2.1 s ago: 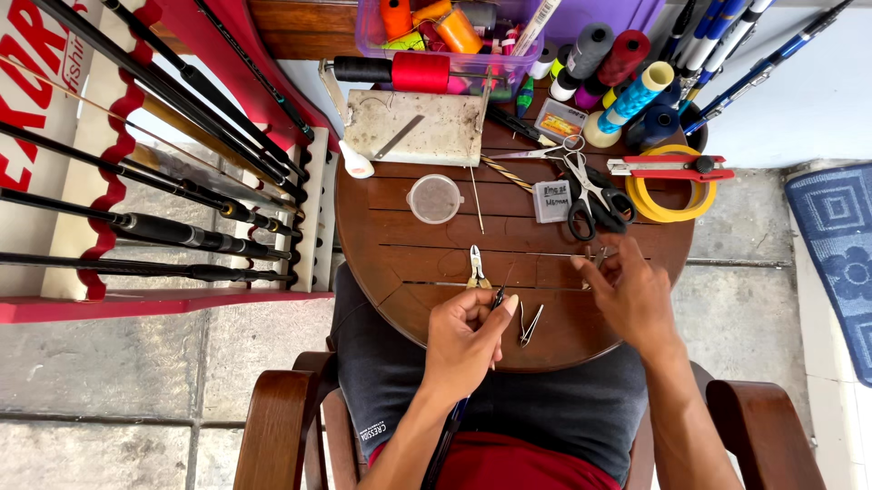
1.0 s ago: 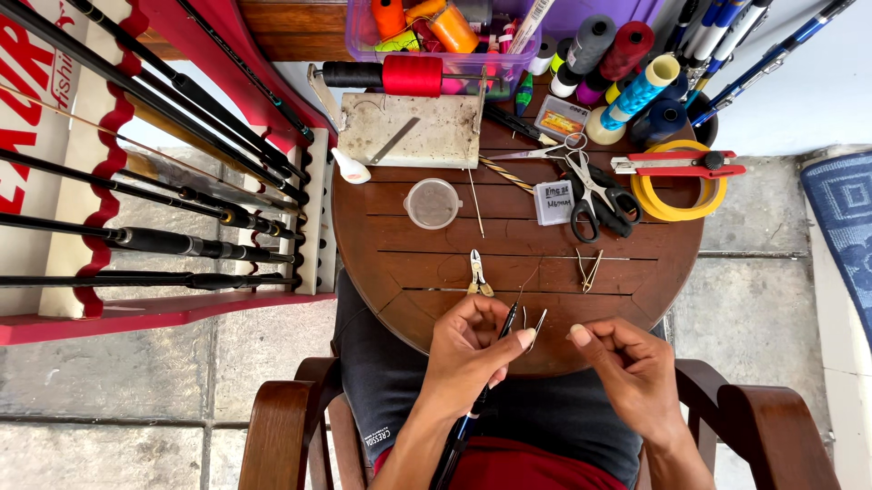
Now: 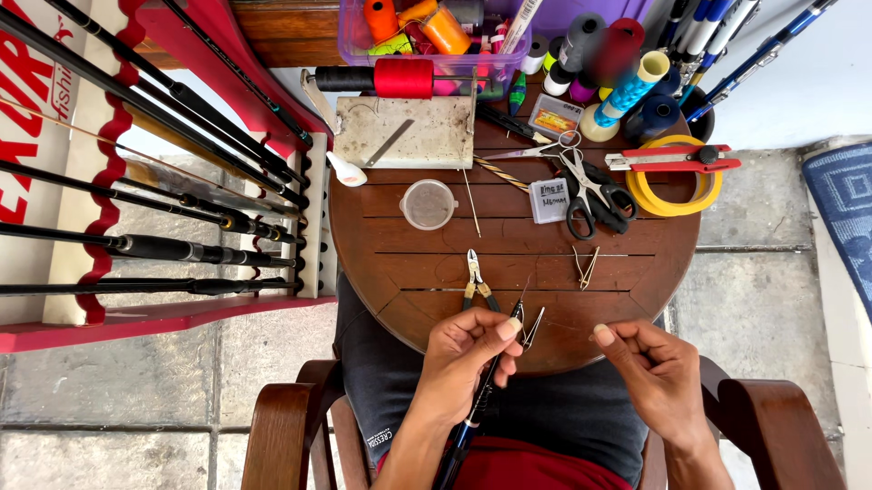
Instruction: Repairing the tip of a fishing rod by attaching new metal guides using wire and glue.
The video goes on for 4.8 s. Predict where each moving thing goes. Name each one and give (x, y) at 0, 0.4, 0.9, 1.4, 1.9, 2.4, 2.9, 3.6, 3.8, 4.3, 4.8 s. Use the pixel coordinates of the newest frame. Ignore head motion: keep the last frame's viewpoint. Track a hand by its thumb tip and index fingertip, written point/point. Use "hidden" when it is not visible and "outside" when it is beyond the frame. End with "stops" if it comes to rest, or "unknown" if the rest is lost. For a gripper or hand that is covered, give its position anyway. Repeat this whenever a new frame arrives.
blue and black telescopic fishing rod: (476, 412) (477, 410) (480, 406) (489, 411) (494, 412) (495, 413) (507, 423) (503, 423) (504, 422) (499, 418) (524, 359)
thin reddish thread: (561, 324) (562, 325) (558, 323) (559, 324) (561, 324) (556, 323) (572, 308) (568, 338) stops
left hand: (514, 328)/(514, 329) (523, 334)/(509, 327) (519, 328)/(512, 324) (528, 330)/(536, 335) (531, 329)/(543, 340) (537, 338)/(537, 328) (552, 355)/(559, 328) (542, 348)/(550, 327) (539, 345)/(547, 337) (533, 342)/(549, 350) (544, 351)/(543, 321)
right hand: (600, 335)/(599, 344) (600, 333)/(598, 344) (595, 331)/(594, 345) (586, 330)/(583, 342) (586, 330)/(585, 343) (579, 329)/(574, 337) (591, 300)/(576, 320) (587, 357)/(586, 350) (592, 354)/(593, 352) (602, 351)/(603, 354) (603, 351)/(606, 352)

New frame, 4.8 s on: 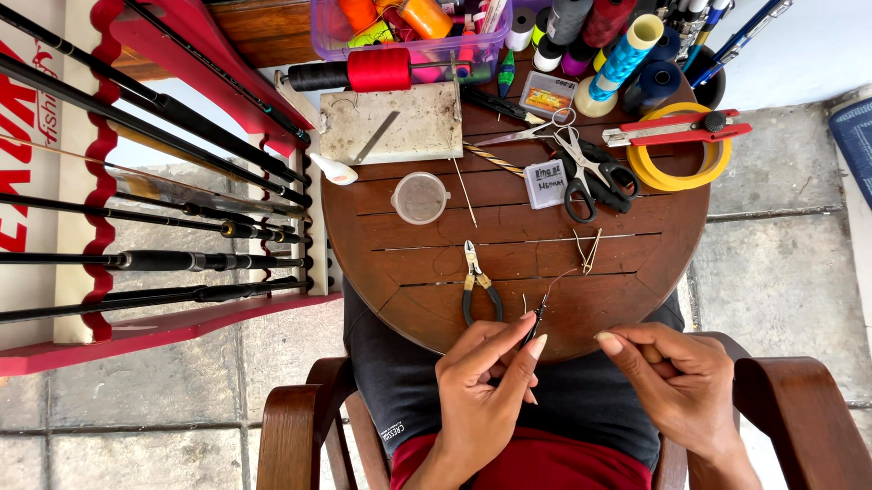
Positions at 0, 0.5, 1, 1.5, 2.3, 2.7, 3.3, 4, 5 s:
blue and black telescopic fishing rod: (518, 357) (503, 421) (529, 356) (551, 325) (505, 419) (499, 410) stops
left hand: (538, 347)/(535, 317) (536, 352)/(539, 319) (552, 357)/(535, 321) (545, 351)/(547, 324) (537, 349)/(542, 318) (529, 343)/(534, 312) (538, 343)/(519, 340) (525, 335)/(536, 341) (529, 334)/(544, 340)
right hand: (603, 342)/(606, 343) (599, 344)/(601, 343) (595, 346)/(596, 342) (595, 355)/(595, 350) (588, 364)/(582, 348) (599, 366)/(583, 355) (596, 360)/(594, 341) (611, 352)/(611, 336) (608, 350)/(607, 335)

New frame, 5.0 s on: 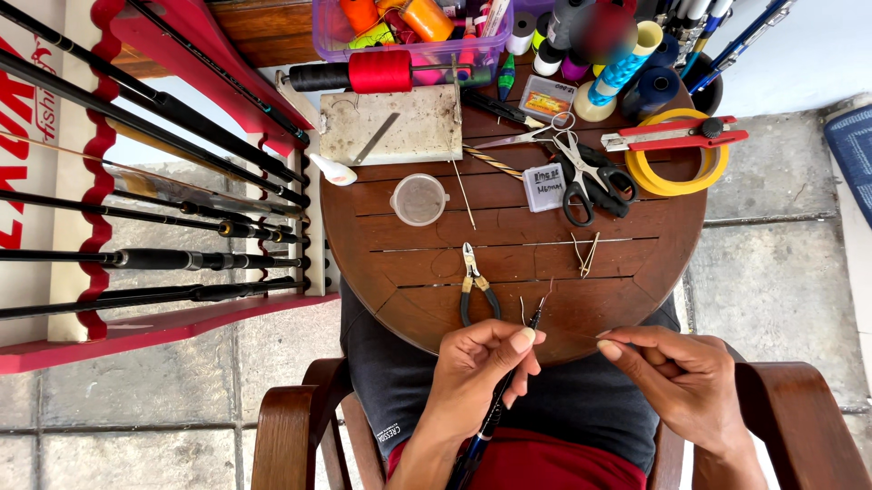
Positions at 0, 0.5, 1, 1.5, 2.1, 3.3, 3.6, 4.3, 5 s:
blue and black telescopic fishing rod: (493, 414) (491, 413) (467, 411) (417, 394) (393, 381) (395, 372) (397, 372) (427, 297) (428, 298)
thin metal stick: (465, 196) (465, 196) (465, 196) (465, 196) (449, 182) (462, 213) (460, 215) (464, 304) (463, 305)
thin reddish thread: (568, 331) (562, 333) (535, 325) (435, 260) (402, 251) (407, 244) (412, 242) hidden hidden
left hand: (528, 336)/(542, 342) (534, 345)/(529, 337) (519, 322)/(517, 326) (449, 297)/(450, 306) (415, 281)/(420, 288) (421, 275)/(424, 283) (424, 275)/(428, 285) (440, 289)/(445, 293) (441, 291)/(446, 297)
right hand: (606, 353)/(605, 338) (595, 350)/(595, 340) (562, 340)/(561, 334) (485, 210)/(484, 200) (463, 199)/(465, 195) (468, 217)/(471, 212) (477, 227)/(481, 219) (490, 323)/(496, 307) (490, 324)/(495, 307)

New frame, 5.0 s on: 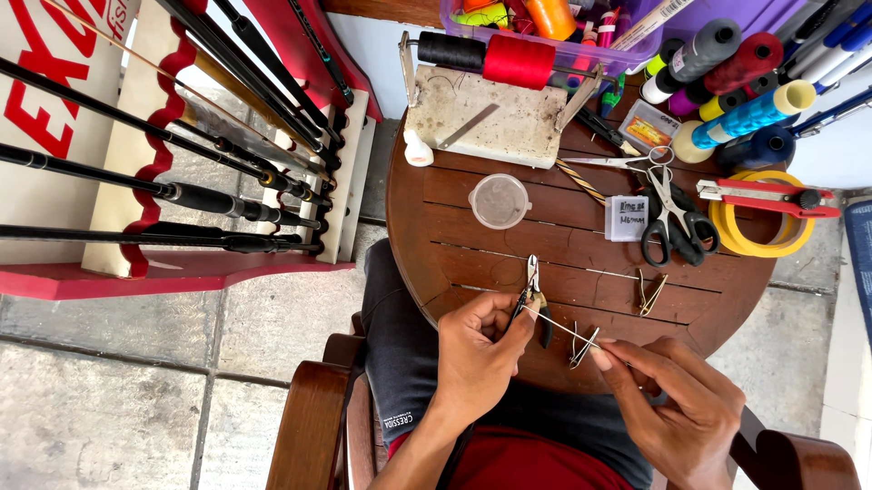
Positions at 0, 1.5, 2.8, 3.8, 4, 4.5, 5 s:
blue and black telescopic fishing rod: (516, 310) (475, 415) (507, 437) (520, 431) (520, 430) (527, 422) (524, 438)
thin metal stick: (568, 331) (549, 204) stops
gold nail clipper: (669, 290) (669, 290) (669, 290) (673, 322) (657, 340) (634, 329) (662, 344)
thin reddish thread: hidden hidden (578, 294) (591, 301) (590, 298) (599, 301) (597, 310)
left hand: (534, 307)/(535, 313) (539, 303)/(530, 323) (581, 330)/(568, 316) (598, 352)/(583, 336) (588, 346)/(577, 327) (564, 329)/(571, 325) (602, 358)/(595, 361)
right hand: (593, 356)/(607, 342) (561, 203)/(563, 205) (626, 326)/(619, 302) (675, 333)/(662, 327) (658, 352)/(653, 349) (594, 355)/(641, 343) (687, 370)/(664, 352)

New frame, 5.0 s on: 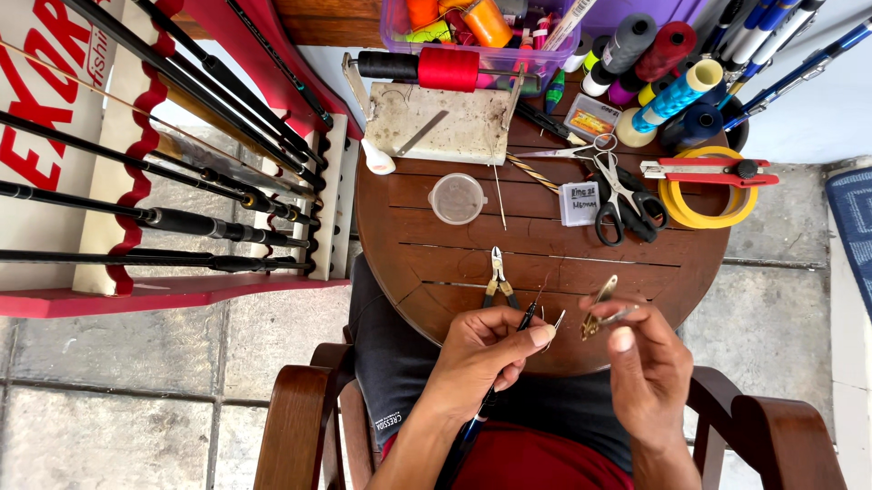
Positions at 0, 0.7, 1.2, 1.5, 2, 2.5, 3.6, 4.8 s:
blue and black telescopic fishing rod: (481, 412) (484, 413) (485, 412) (486, 410) (486, 411) (485, 412) (467, 387) (462, 386)
gold nail clipper: (599, 312) (571, 341) (568, 345) (567, 345) (565, 345) (573, 339) (613, 273) (613, 273)
left hand: (547, 331)/(544, 335) (550, 343)/(550, 338) (549, 345)/(544, 350) (548, 344)/(543, 351) (550, 345)/(540, 353) (550, 343)/(547, 341) (525, 305)/(529, 314) (507, 305)/(513, 300)
right hand: (620, 332)/(603, 319) (565, 369)/(602, 344) (561, 373)/(602, 349) (562, 373)/(601, 351) (561, 372)/(598, 352) (570, 362)/(607, 340) (557, 322)/(556, 331) (573, 237)/(586, 216)

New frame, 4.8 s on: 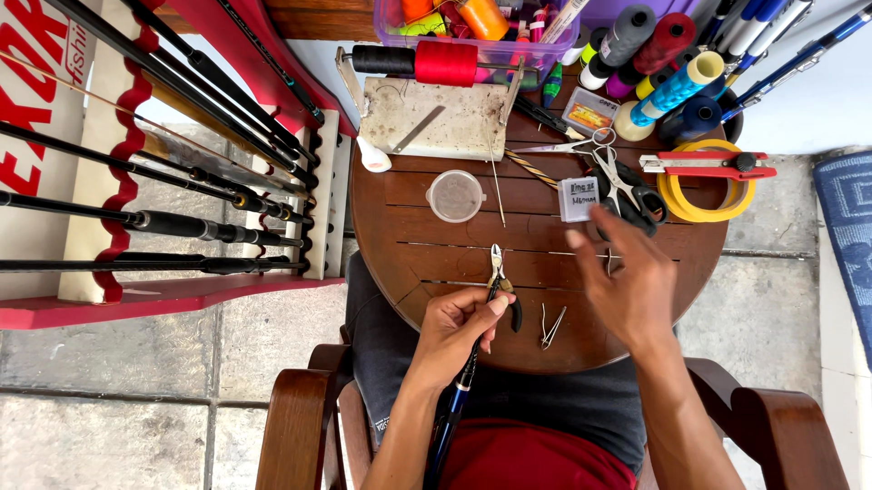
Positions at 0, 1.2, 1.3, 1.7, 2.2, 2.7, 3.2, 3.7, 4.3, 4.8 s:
blue and black telescopic fishing rod: (462, 387) (527, 401) (533, 382) (558, 336) (533, 334) (532, 339) (528, 334) (528, 334) (528, 330) (523, 309)
small white glue bottle: (373, 158) (373, 158) (373, 158) (373, 158) (373, 158) (373, 158) (373, 158) (362, 165) (451, 294) (503, 321)
left hand: (506, 304)/(513, 299) (585, 332)/(576, 313) (559, 313)/(558, 303) (510, 303)/(512, 295) (413, 297)/(427, 301) (318, 308)/(352, 307) (367, 137)/(323, 126) (359, 152)/(352, 140) (453, 293)/(446, 275) (520, 320)/(512, 296)
right hand: (572, 234)/(585, 212) (511, 397)/(504, 390) (531, 371)/(526, 369) (553, 291)/(558, 314) (521, 290)/(553, 318) (519, 302)/(544, 286) (557, 306)/(576, 267) (584, 291)/(597, 259) (529, 301)/(529, 288) (570, 326)/(598, 286)

